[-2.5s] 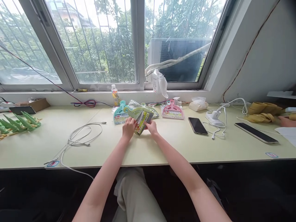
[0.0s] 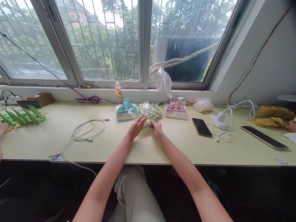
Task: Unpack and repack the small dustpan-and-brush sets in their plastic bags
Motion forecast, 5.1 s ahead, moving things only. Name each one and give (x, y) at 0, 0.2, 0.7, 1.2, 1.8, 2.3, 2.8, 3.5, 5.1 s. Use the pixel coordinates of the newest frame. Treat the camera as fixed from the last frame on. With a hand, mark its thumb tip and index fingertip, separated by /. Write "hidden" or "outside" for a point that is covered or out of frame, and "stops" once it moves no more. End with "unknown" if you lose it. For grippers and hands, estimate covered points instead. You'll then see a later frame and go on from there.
green dustpan-and-brush set in plastic bag: (149, 115) (148, 113) (151, 110) (152, 111) (148, 113) (141, 113) (142, 114) (143, 117) (148, 118)
left hand: (143, 123)/(148, 116) (135, 113)/(127, 107) (145, 118)/(148, 116) (145, 118)/(146, 116) (143, 120)/(140, 116) (135, 119)/(133, 113) (134, 120)/(135, 117) (136, 121)/(137, 120) (140, 118)/(142, 120)
right hand: (149, 119)/(151, 120) (149, 117)/(151, 118) (151, 116)/(153, 116) (152, 116)/(153, 116) (148, 119)/(150, 118) (159, 115)/(157, 114) (154, 115)/(154, 115) (154, 116)/(152, 118) (155, 122)/(155, 118)

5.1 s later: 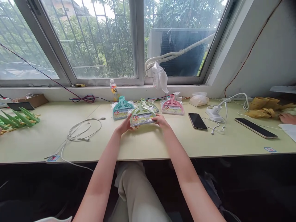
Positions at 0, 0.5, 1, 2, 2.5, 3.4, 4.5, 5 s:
green dustpan-and-brush set in plastic bag: (143, 115) (142, 112) (153, 111) (172, 109) stops
green dustpan: (149, 108) (149, 108) (149, 108) (143, 112) (133, 113) (137, 110) (150, 107) (141, 114)
green hand brush with gray bristles: hidden hidden (146, 108) (141, 112) (132, 113) (137, 112) (150, 108) (141, 115)
clear plastic bag: (150, 108) (150, 108) (150, 108) (142, 113) (133, 112) (136, 110) (87, 123) (87, 123)
colorful paper label card: hidden hidden (146, 111) (139, 114) (134, 116) (141, 119) (154, 113) (148, 120)
left hand: (135, 116)/(138, 117) (135, 116)/(132, 113) (137, 119)/(139, 119) (129, 115)/(133, 119) (122, 112)/(126, 113) (137, 125)/(139, 119) (112, 116)/(117, 116) (137, 114)/(137, 115)

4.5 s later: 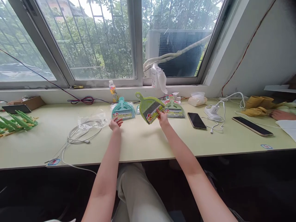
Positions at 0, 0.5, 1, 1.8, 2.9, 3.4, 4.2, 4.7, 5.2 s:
green dustpan: (150, 107) (141, 115) (133, 111) (139, 125) (143, 127) (143, 129) (143, 128) (149, 132) (147, 133)
green hand brush with gray bristles: (151, 109) (142, 116) (135, 115) (174, 127) (174, 113) (187, 129) (183, 133) (153, 132) (150, 133)
colorful paper label card: (154, 114) (149, 121) (152, 122) (159, 125) (164, 118) (173, 126) stops
left hand: (113, 118)/(117, 117) (138, 115)/(137, 116) (129, 113)/(129, 110) (128, 117)/(129, 124) (133, 126)/(131, 131) (133, 125)/(130, 131) (133, 121)/(132, 127) (132, 119)/(132, 129) (139, 121)/(135, 123)
right hand: (156, 109)/(158, 109) (146, 114)/(149, 114) (140, 114)/(140, 110) (166, 118)/(171, 120) (171, 108)/(173, 107) (182, 122)/(184, 121) (178, 127)/(180, 128) (149, 125)/(150, 124) (144, 127)/(145, 126)

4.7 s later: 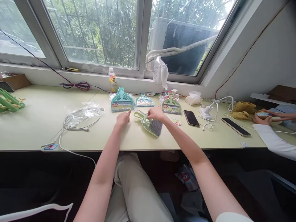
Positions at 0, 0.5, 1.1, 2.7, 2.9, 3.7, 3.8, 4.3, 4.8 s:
green dustpan: (148, 125) (146, 125) (143, 124) (140, 120) (139, 117) (135, 108) stops
green hand brush with gray bristles: (153, 125) (149, 125) (145, 125) (140, 122) (140, 119) (136, 108) stops
colorful paper label card: (176, 122) (176, 122) (176, 122) (176, 122) (170, 120) (143, 113) (143, 113) (143, 111) (144, 110)
left hand: (132, 110)/(131, 120) (139, 113)/(135, 115) (135, 113)/(133, 113) (138, 114)/(136, 110) (137, 113)/(134, 109) (134, 108)/(127, 105) (136, 109)/(127, 103) stops
right hand: (148, 118)/(150, 117) (143, 119)/(144, 119) (140, 119)/(141, 118) (149, 113)/(149, 110) unknown

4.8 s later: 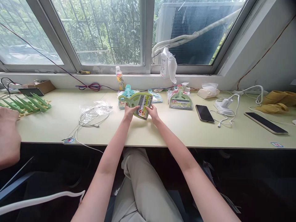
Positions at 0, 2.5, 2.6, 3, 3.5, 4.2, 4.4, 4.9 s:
green dustpan: (141, 104) hidden hidden (152, 102) (147, 104) (150, 101) (152, 100) (155, 98)
green hand brush with gray bristles: (141, 104) hidden hidden (153, 102) (148, 104) (151, 101) (153, 101) (156, 99)
clear plastic bag: (95, 112) (127, 98) (126, 97) (131, 91) (137, 92) (146, 93) (151, 96) (156, 94)
colorful paper label card: (146, 106) hidden hidden (157, 104) (153, 106) (155, 104) (157, 104) (159, 102)
left hand: (140, 106)/(132, 99) (128, 106)/(131, 103) (127, 106)/(131, 101) (127, 105)/(132, 100) (135, 102)/(138, 98) (147, 105)/(147, 102) (150, 108)/(152, 106) (155, 108)/(155, 104)

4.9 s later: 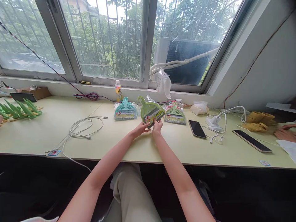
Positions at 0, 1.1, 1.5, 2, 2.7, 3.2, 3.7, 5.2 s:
green dustpan: (151, 112) (147, 113) (145, 111) (144, 112) (147, 111) (144, 110) (140, 114) (146, 113)
green hand brush with gray bristles: (152, 113) (147, 115) (146, 113) (145, 113) (147, 112) (144, 111) (141, 115) (146, 115)
clear plastic bag: (152, 109) (148, 111) (146, 108) (145, 109) (148, 110) (145, 109) (140, 114) (146, 113)
colorful paper label card: (155, 117) (149, 120) (148, 118) (147, 118) (149, 116) (146, 115) (141, 118) (145, 119)
left hand: (150, 122)/(151, 118) (143, 124)/(143, 119) (142, 124)/(143, 119) (142, 123)/(141, 118) (145, 120)/(148, 119) (141, 118)/(138, 115) (133, 119)/(134, 117) (144, 126)/(141, 112)
right hand: (153, 117)/(155, 117) (155, 114)/(155, 117) (157, 112)/(153, 114) (154, 113)/(154, 113) (151, 115)/(153, 114) (149, 116)/(149, 117) (151, 117)/(150, 118) (153, 118)/(155, 117)

